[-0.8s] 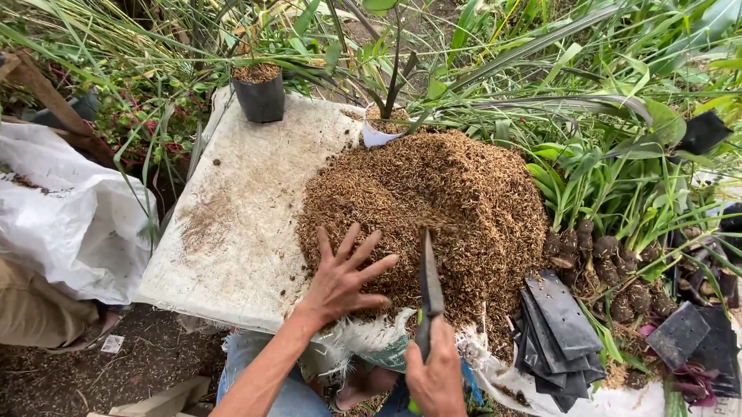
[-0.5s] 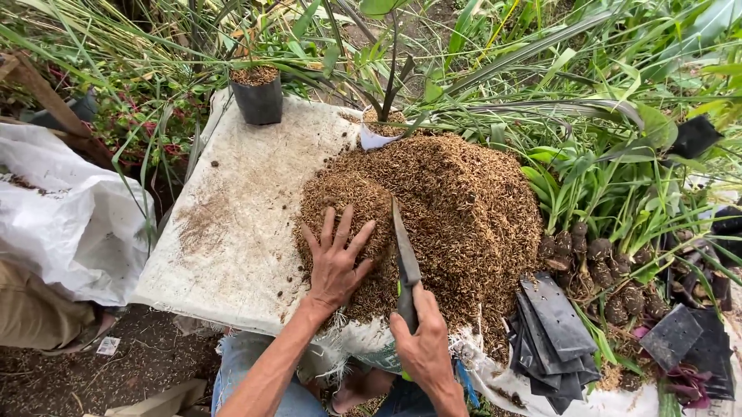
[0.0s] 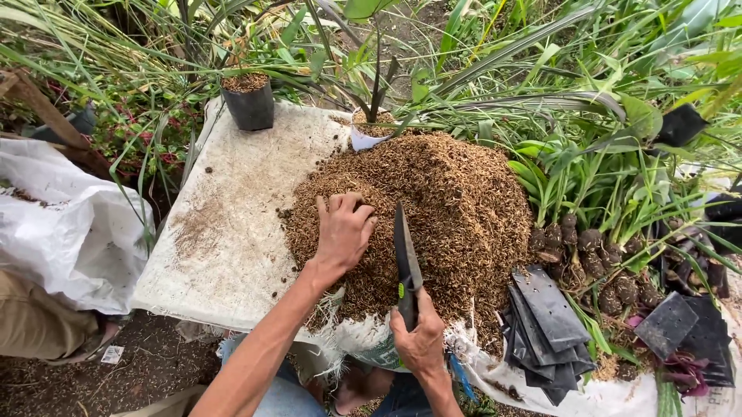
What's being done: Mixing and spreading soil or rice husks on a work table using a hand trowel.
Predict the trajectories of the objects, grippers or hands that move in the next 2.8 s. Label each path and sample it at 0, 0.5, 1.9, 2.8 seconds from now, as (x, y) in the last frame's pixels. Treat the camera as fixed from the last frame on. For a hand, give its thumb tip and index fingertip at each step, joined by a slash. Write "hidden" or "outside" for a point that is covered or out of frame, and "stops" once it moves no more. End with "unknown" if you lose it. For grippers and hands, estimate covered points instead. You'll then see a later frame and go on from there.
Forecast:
left hand: (377, 220)/(371, 216) (374, 211)/(370, 219) (368, 214)/(373, 210) (384, 236)/(382, 208)

